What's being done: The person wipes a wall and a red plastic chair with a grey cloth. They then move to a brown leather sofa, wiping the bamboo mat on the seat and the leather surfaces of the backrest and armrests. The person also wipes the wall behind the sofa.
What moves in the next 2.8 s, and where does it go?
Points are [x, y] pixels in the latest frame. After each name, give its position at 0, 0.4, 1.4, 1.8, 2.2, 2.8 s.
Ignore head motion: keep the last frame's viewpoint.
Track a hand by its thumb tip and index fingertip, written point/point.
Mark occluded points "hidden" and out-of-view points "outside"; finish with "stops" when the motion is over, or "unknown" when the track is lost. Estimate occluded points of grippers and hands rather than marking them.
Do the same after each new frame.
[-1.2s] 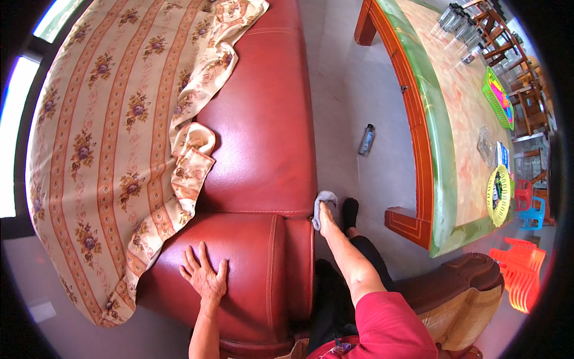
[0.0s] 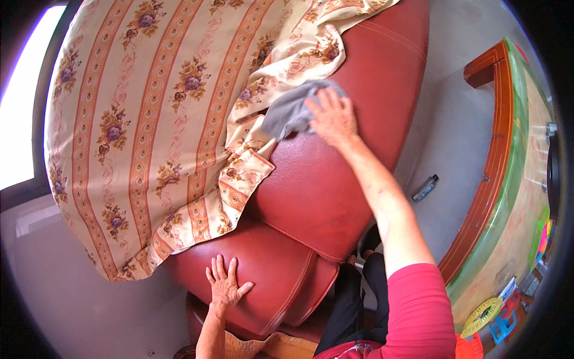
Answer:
grey cloth: [296, 108] [321, 150] [369, 115] [395, 88] [392, 85] [379, 102]
clear bottle with black cap and blue label: [425, 188] [425, 188] [425, 188] [422, 189] [417, 182] [533, 209]
left hand: [254, 284]/[233, 260] [253, 282]/[231, 259] [382, 150]/[374, 117] [394, 123]/[397, 87] [392, 119]/[394, 85] [384, 157]/[384, 106]
right hand: [314, 120]/[309, 101] [325, 179]/[323, 156] [408, 206]/[414, 206] [418, 189]/[429, 190] [412, 182]/[419, 182] [513, 219]/[529, 217]

